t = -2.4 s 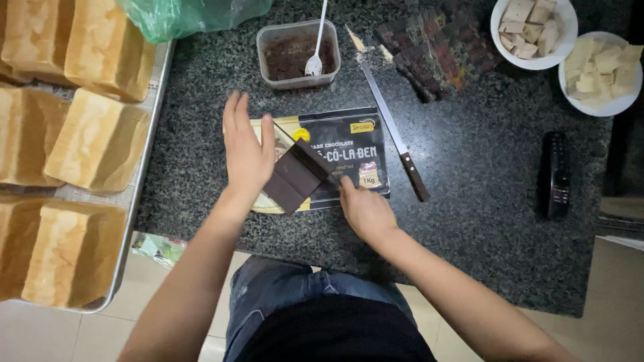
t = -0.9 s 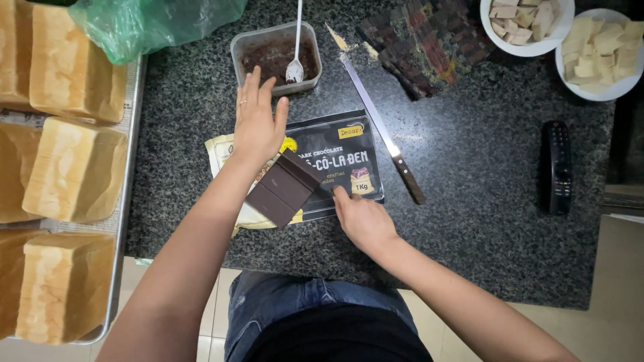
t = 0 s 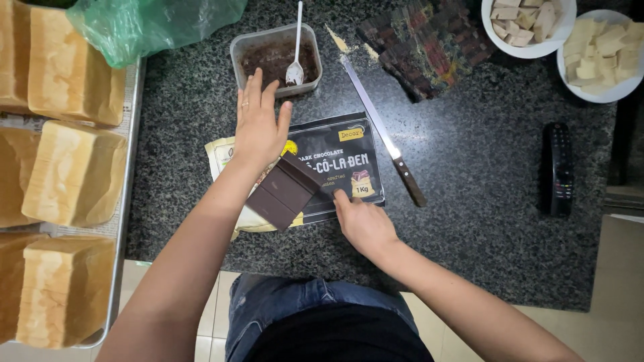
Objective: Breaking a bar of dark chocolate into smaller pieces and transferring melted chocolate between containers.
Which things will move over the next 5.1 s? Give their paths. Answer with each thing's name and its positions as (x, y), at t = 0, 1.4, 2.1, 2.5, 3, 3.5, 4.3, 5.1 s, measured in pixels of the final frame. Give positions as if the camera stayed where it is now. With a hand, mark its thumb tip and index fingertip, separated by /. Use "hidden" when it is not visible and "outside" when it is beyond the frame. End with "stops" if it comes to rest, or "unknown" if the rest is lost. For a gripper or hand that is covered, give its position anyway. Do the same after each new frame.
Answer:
left hand: (288, 105)/(276, 84) (286, 107)/(269, 69) (289, 108)/(270, 71) (285, 109)/(268, 70) (289, 110)/(270, 73) (279, 103)/(254, 66) (275, 107)/(253, 72) (277, 106)/(255, 72)

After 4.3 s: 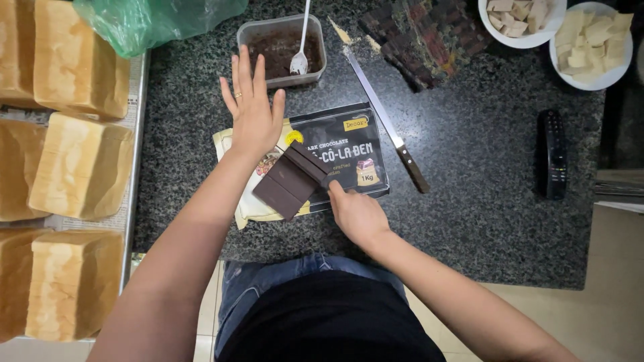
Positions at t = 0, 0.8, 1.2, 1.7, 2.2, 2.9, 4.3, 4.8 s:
dark-bladed kitchen knife: (307, 172) (308, 168) (309, 168) (310, 168) (312, 173) (319, 158) (350, 140) (322, 180)
left hand: (280, 91)/(259, 57) (281, 91)/(260, 57) (279, 95)/(261, 57) (279, 94)/(262, 59) (284, 97)/(260, 62) (285, 80)/(274, 49) (284, 115)/(262, 97) (247, 134)/(233, 122)
right hand: (333, 197)/(340, 192) (333, 194)/(339, 187) (336, 196)/(341, 191) (335, 194)/(340, 189) (331, 196)/(337, 195) (334, 184)/(341, 179) (381, 172)/(385, 164) (359, 213)/(351, 198)

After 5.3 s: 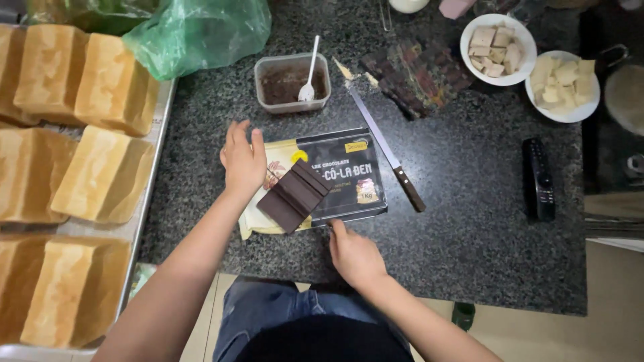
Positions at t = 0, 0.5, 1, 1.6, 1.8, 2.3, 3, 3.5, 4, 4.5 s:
left hand: (257, 132)/(249, 123) (276, 117)/(256, 101) (277, 120)/(255, 103) (278, 121)/(257, 105) (279, 120)/(259, 104) (278, 123)/(257, 109) (277, 121)/(248, 102) stops
right hand: (334, 240)/(333, 226) (334, 234)/(335, 224) (336, 231)/(337, 225) stops

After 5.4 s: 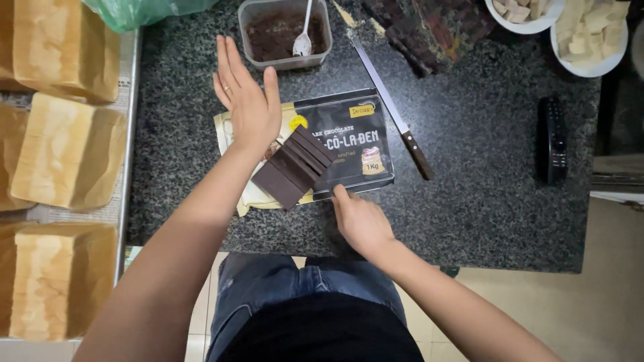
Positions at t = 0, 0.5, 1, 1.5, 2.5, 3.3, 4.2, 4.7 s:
dark-bladed kitchen knife: (310, 169) (307, 169) (307, 168) (305, 171) (304, 174) (304, 174) (295, 185) (295, 182)
left hand: (269, 68)/(229, 41) (266, 78)/(227, 52) (265, 79)/(229, 56) (266, 83)/(231, 62) (266, 86)/(233, 64) (267, 85)/(230, 62) (261, 87)/(232, 65) (259, 87)/(232, 70)
right hand: (336, 202)/(345, 199) (334, 205)/(340, 198) (333, 204)/(340, 197) (336, 206)/(342, 199) (332, 206)/(339, 200) (329, 204)/(337, 198) (320, 214)/(326, 209) (319, 212)/(326, 203)

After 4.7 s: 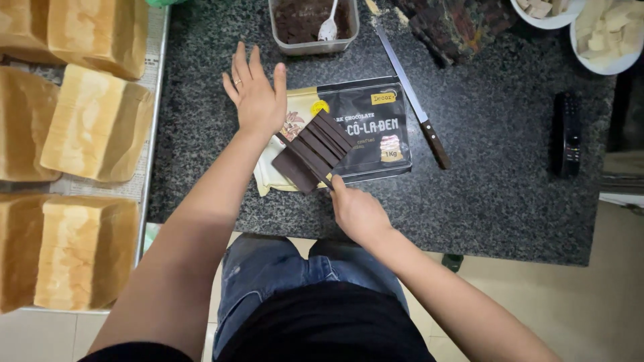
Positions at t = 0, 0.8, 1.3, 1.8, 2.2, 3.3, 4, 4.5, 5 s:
left hand: (281, 68)/(254, 50) (245, 100)/(237, 81) (305, 200)/(279, 153) (312, 197)/(269, 145) (249, 85)/(214, 65) (279, 73)/(265, 62) (284, 75)/(270, 57) (287, 73)/(268, 54) (295, 186)/(270, 143)

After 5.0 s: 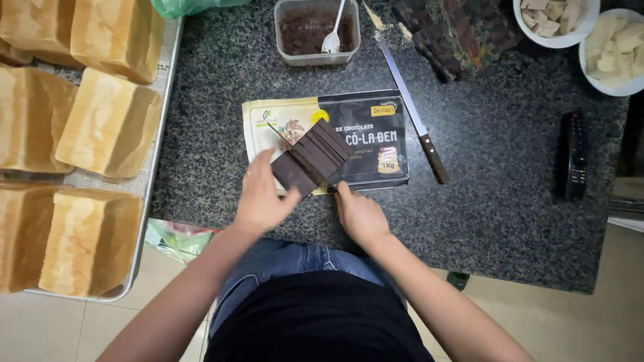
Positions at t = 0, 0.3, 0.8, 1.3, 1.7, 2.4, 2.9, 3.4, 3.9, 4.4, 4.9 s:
dark chocolate bar: (310, 159) (314, 154) (318, 151) (323, 147) stops
left hand: (294, 192)/(272, 149) (302, 206)/(275, 155) (314, 200)/(278, 143) (264, 88)/(241, 66) (289, 75)/(266, 55) (299, 70)/(273, 46) (298, 70)/(268, 51) (290, 68)/(261, 46) (292, 72)/(263, 54) (292, 73)/(265, 55) (299, 71)/(270, 49)

